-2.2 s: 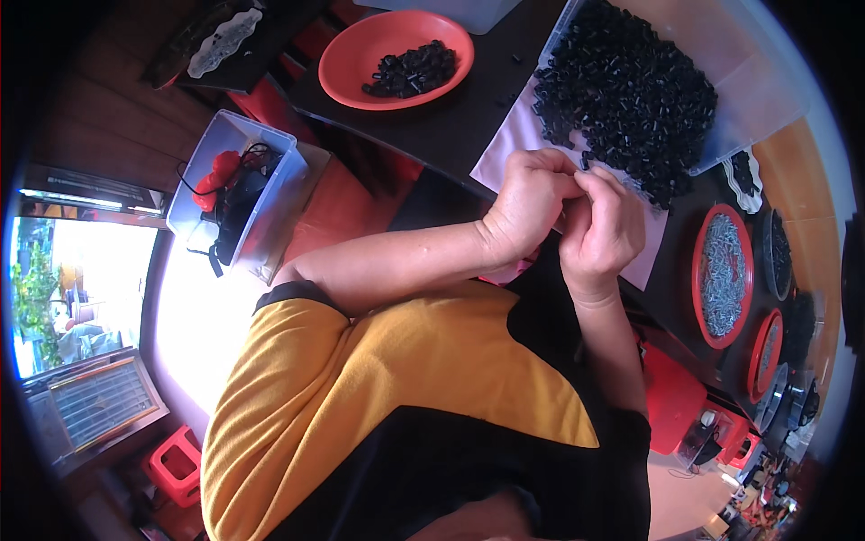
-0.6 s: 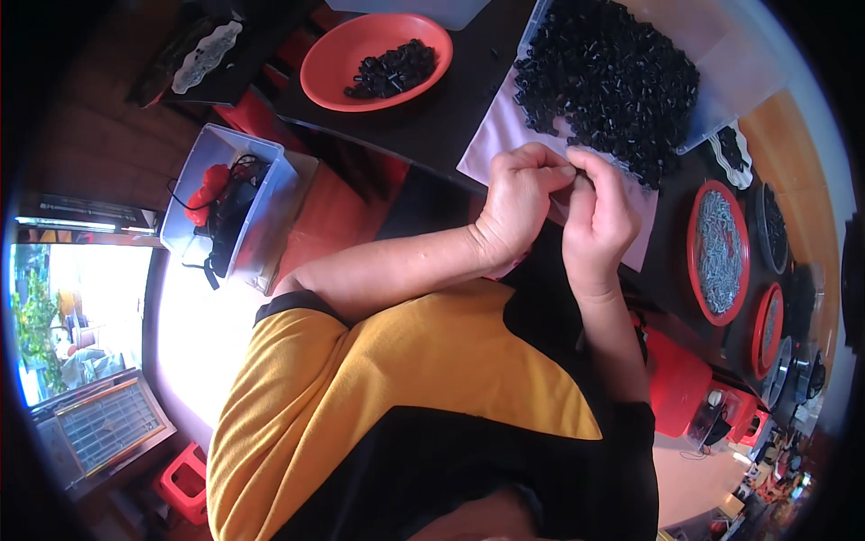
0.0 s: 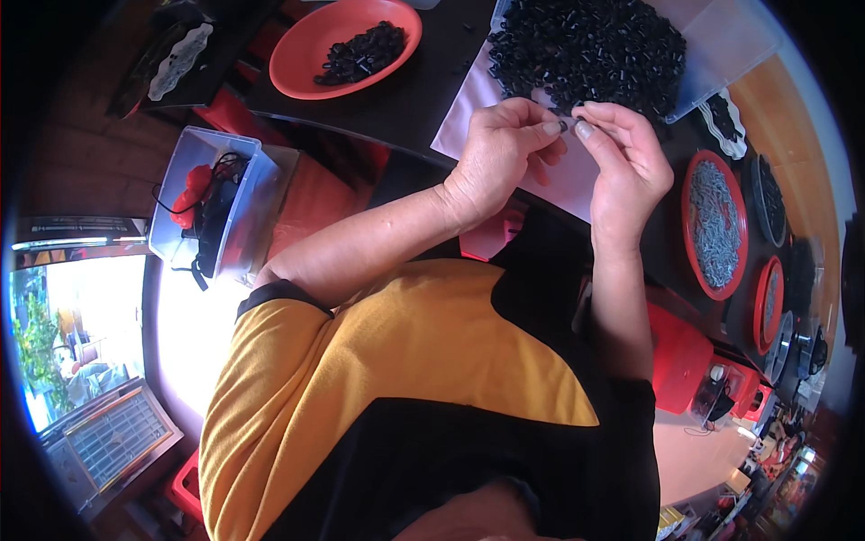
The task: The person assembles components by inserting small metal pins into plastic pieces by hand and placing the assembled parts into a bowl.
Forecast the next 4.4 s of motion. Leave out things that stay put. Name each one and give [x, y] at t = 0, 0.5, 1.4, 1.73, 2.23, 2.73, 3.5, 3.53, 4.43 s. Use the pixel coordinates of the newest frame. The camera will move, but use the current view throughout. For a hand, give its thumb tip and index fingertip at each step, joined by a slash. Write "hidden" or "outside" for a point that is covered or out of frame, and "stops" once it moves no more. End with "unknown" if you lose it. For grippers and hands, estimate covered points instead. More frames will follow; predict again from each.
small black plastic piece: [562, 126] [558, 124] [558, 133] [564, 132] [567, 137] stops
left hand: [553, 123]/[558, 129] [551, 125]/[555, 132] [553, 132]/[556, 137] [554, 134]/[556, 138] [557, 139]/[557, 144] stops
right hand: [583, 126]/[590, 106] [573, 127]/[579, 103] [571, 130]/[578, 103] [578, 133]/[577, 105] [584, 135]/[569, 115] [583, 138]/[573, 126] [586, 136]/[586, 131] [586, 137]/[585, 132] [586, 139]/[573, 129]

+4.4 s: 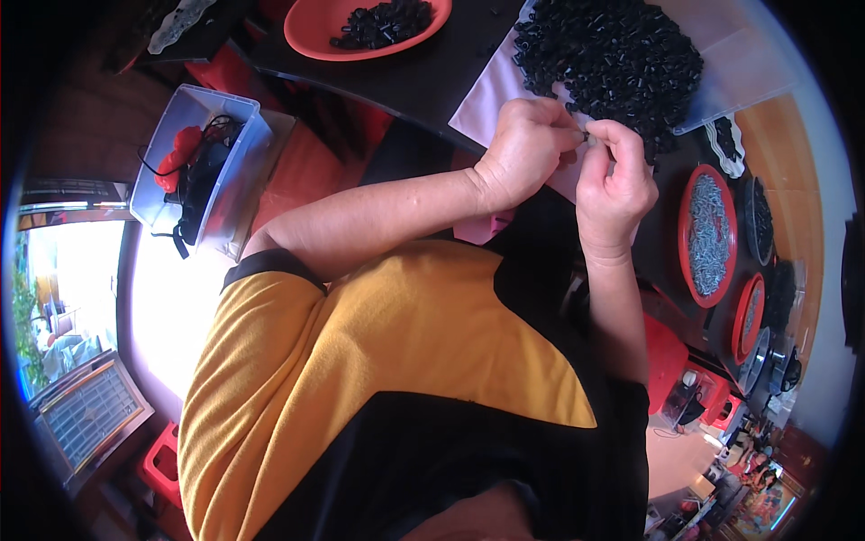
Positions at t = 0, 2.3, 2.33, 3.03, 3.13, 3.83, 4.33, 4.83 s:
small metal pin: hidden hidden hidden hidden hidden hidden [627, 141] [606, 143]
left hand: [578, 138]/[575, 142] outside [499, 3]/[499, 1] [535, 65]/[543, 61] [564, 114]/[575, 112] [583, 144]/[587, 134] [622, 145]/[612, 144] [499, 48]/[503, 36]
right hand: [604, 139]/[595, 127] [563, 162]/[562, 145] [578, 157]/[578, 142] [632, 171]/[641, 162] [632, 166]/[641, 159] [635, 171]/[645, 164] [632, 161]/[638, 145] [605, 152]/[615, 142]

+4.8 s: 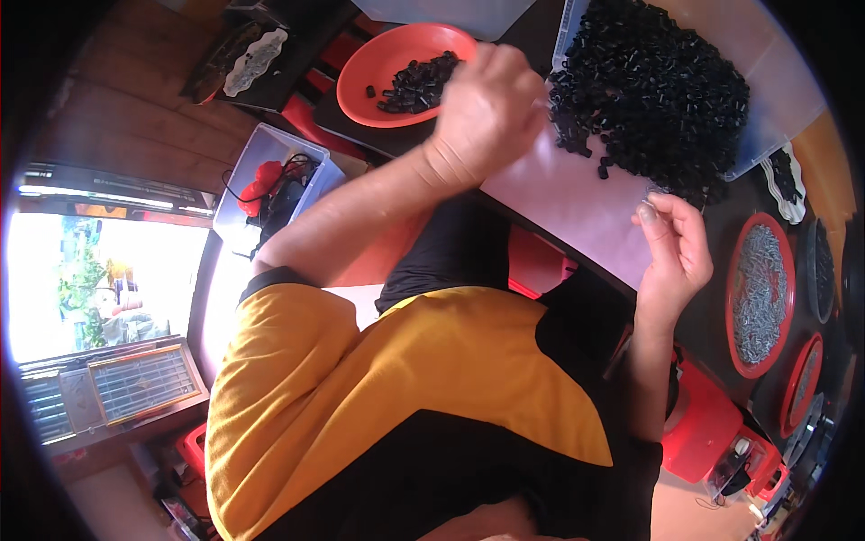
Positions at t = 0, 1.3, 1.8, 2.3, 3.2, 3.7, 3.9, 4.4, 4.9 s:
small black plastic piece: [548, 71] [548, 71] [548, 71] hidden hidden [591, 94] [641, 192] stops
left hand: [534, 106]/[535, 94] [518, 107]/[524, 95] [517, 113]/[525, 101] [548, 117]/[551, 107] [538, 70]/[535, 60] [565, 88]/[560, 89] [496, 80]/[514, 72] [478, 79]/[492, 73] [534, 114]/[536, 105]

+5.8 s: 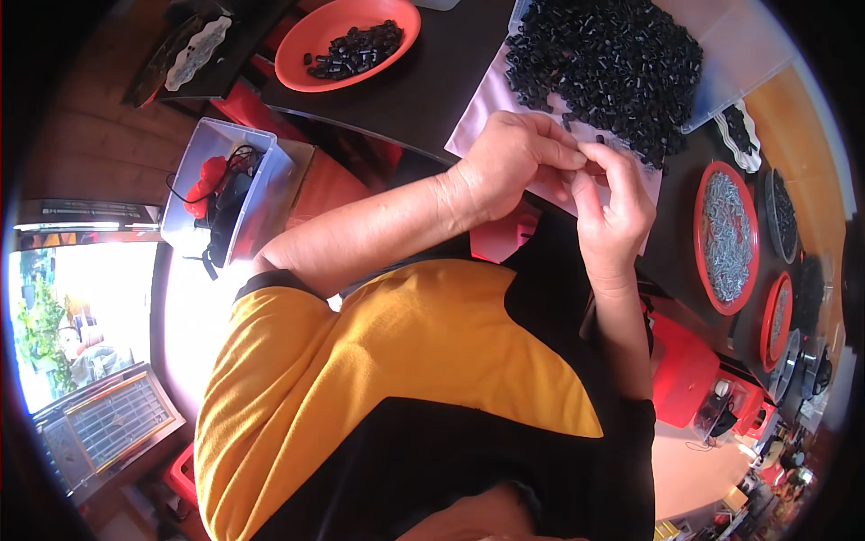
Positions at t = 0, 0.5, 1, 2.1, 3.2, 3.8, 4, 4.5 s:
small black plastic piece: [567, 119] [609, 157] [606, 160] hidden hidden hidden hidden hidden
small black plastic piece: hidden hidden hidden [565, 142] [539, 54] [555, 80] [570, 111] [571, 121]
left hand: [579, 154]/[577, 153] [394, 69]/[393, 51] [450, 73]/[459, 64] [562, 146]/[566, 146] [526, 57]/[543, 60] [544, 81]/[552, 81] [558, 111]/[560, 113] [561, 125]/[567, 124]
right hand: [576, 167]/[583, 145] [602, 167]/[614, 147] [599, 170]/[611, 148] [575, 93]/[569, 89] [521, 122]/[519, 112] [556, 139]/[556, 128] [585, 119]/[582, 108] [581, 123]/[575, 115]

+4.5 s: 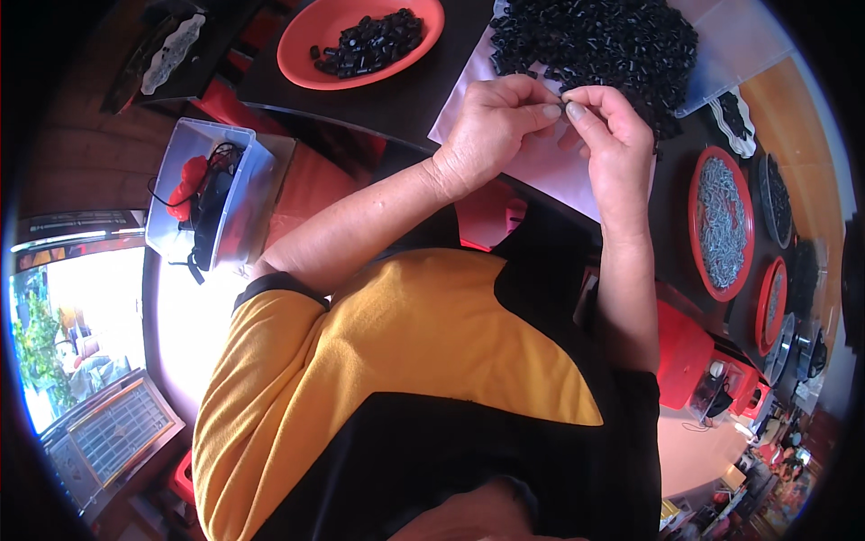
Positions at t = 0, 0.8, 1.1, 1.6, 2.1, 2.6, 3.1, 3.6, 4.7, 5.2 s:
small black plastic piece: [562, 105] [566, 121] [565, 120] [566, 125] [561, 132] hidden hidden hidden [565, 140] [567, 140]
left hand: [552, 111]/[558, 109] [555, 123]/[555, 128] [557, 124]/[556, 130] [557, 130]/[556, 136] [551, 140]/[551, 141] [550, 140]/[550, 142] [547, 134]/[546, 138] [544, 127]/[552, 131] [554, 136]/[557, 146] [557, 142]/[557, 155]
right hand: [573, 108]/[567, 99] [579, 119]/[579, 99] [581, 118]/[577, 100] [577, 124]/[575, 108] [578, 125]/[569, 109] [576, 131]/[565, 132] [567, 138]/[553, 127] [553, 132]/[550, 115] [588, 143]/[579, 128] [587, 137]/[578, 123]

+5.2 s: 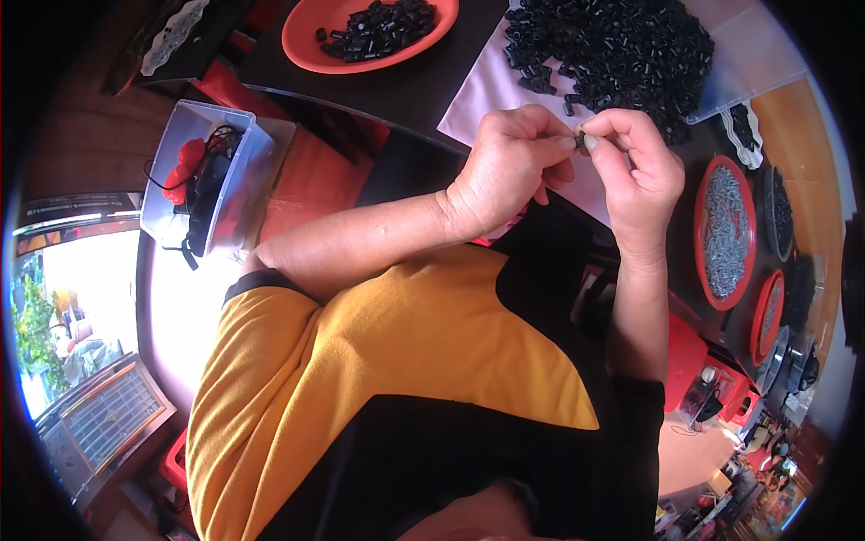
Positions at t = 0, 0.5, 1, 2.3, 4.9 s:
left hand: [569, 141]/[568, 154] [568, 145]/[569, 155] [571, 143]/[572, 152] [567, 137]/[570, 143] outside
right hand: [600, 138]/[593, 124] [597, 151]/[584, 143] [600, 137]/[599, 133] [575, 142]/[571, 129] unknown

